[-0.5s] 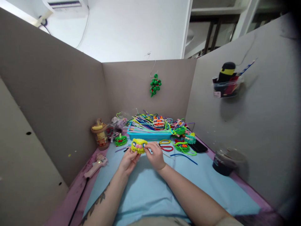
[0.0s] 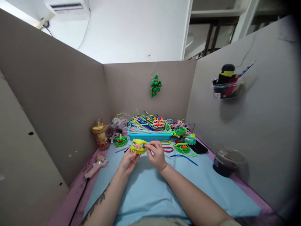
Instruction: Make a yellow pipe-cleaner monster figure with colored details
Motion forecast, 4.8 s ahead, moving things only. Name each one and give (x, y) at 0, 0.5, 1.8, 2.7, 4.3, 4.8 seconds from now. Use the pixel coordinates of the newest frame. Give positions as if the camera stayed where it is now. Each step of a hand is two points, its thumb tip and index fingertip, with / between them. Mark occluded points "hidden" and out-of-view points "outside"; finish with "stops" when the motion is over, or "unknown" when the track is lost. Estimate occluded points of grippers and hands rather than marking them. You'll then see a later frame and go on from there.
yellow pipe-cleaner monster head: (139, 147) (138, 147) (138, 148) (136, 145) (144, 153) (144, 153)
blue and white pipe-cleaner eye: (143, 146) (142, 145) hidden (140, 143) (148, 150) (148, 150)

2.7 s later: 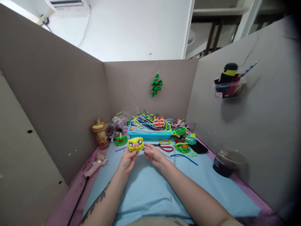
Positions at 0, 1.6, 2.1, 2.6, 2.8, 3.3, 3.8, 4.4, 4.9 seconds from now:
yellow pipe-cleaner monster head: (135, 144) (143, 153) stops
blue and white pipe-cleaner eye: (140, 143) (147, 150) stops
right hand: (145, 150)/(145, 144) (148, 153)/(149, 146) stops

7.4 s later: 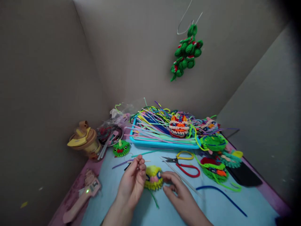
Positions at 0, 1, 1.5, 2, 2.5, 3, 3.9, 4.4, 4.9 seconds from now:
tiny shiny bead: hidden hidden hidden (152, 174) (165, 166) hidden hidden (139, 185) hidden
tiny shiny bead: hidden hidden hidden (155, 176) (168, 169) hidden hidden (142, 189) hidden
left hand: (138, 161)/(139, 157) (106, 132)/(110, 133) (125, 166)/(128, 165) (150, 165)/(152, 163) (157, 151)/(166, 152) (153, 174)/(159, 172) (123, 165)/(125, 161) (135, 170)/(139, 175) (103, 208)/(104, 199)
right hand: (164, 186)/(160, 177) (165, 179)/(163, 177) (164, 176)/(161, 177) (168, 174)/(166, 169) (181, 172)/(180, 167) (159, 190)/(153, 187) (126, 173)/(126, 169) (149, 174)/(143, 176) outside

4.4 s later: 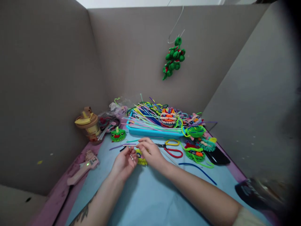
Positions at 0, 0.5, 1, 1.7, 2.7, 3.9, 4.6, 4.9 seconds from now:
pink hot glue gun: (85, 168) (85, 168) (85, 168) (86, 162) (166, 162) (158, 178) (155, 178) (155, 179)
tiny shiny bead: (132, 157) hidden hidden hidden hidden (140, 176) stops
left hand: (130, 147)/(133, 148) (102, 172)/(103, 165) (131, 175)/(138, 169) (84, 175)/(81, 177) (126, 173)/(128, 174) (140, 177)/(138, 178) stops
right hand: (140, 146)/(136, 148) (142, 181)/(138, 184) (140, 219)/(137, 221) (140, 225)/outside (161, 182)/(159, 183) (157, 196)/(150, 185) (156, 194)/(160, 197) (156, 194)/(159, 197)

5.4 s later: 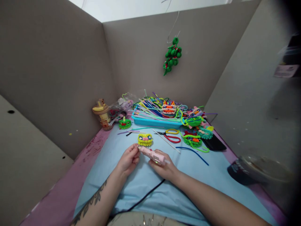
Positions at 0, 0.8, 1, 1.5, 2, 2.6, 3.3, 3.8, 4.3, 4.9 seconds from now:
pink hot glue gun: (153, 155) (153, 155) (153, 155) (154, 155) (165, 149) (167, 146) (166, 147) (166, 148) (166, 144) (165, 145)
tiny shiny bead: (138, 146) (138, 146) (138, 146) (139, 147) (139, 146) (140, 137) stops
left hand: (139, 146)/(139, 148) (138, 147)/(138, 147) (138, 147)/(137, 148) (140, 148)/(139, 148) (140, 148)/(139, 150) (139, 137)/(140, 138) (140, 138)/(141, 139) (140, 137)/(138, 136) (133, 146)/(133, 148) (132, 149)/(133, 151)
right hand: (151, 162)/(154, 163) (151, 161)/(153, 163) (151, 161)/(154, 163) (152, 161)/(148, 158) (157, 154)/(154, 147) (159, 153)/(157, 148) (158, 153)/(156, 147) stops

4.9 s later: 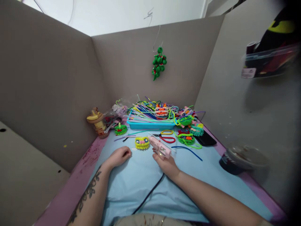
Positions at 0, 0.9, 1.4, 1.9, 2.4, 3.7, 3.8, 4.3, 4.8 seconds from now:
pink hot glue gun: (160, 147) (159, 149) (158, 151) (159, 152) (155, 157) stops
tiny shiny bead: hidden (130, 144) (141, 146) (141, 146) (139, 146) stops
left hand: (130, 155)/(131, 157) (130, 144)/(130, 143) (142, 146)/(141, 144) (141, 149)/(141, 146) (139, 148)/(140, 145) stops
right hand: (154, 155)/(152, 148) (153, 156)/(151, 147) (153, 157)/(150, 150) (153, 158)/(150, 150) (152, 163)/(152, 161) (152, 163)/(148, 158) stops

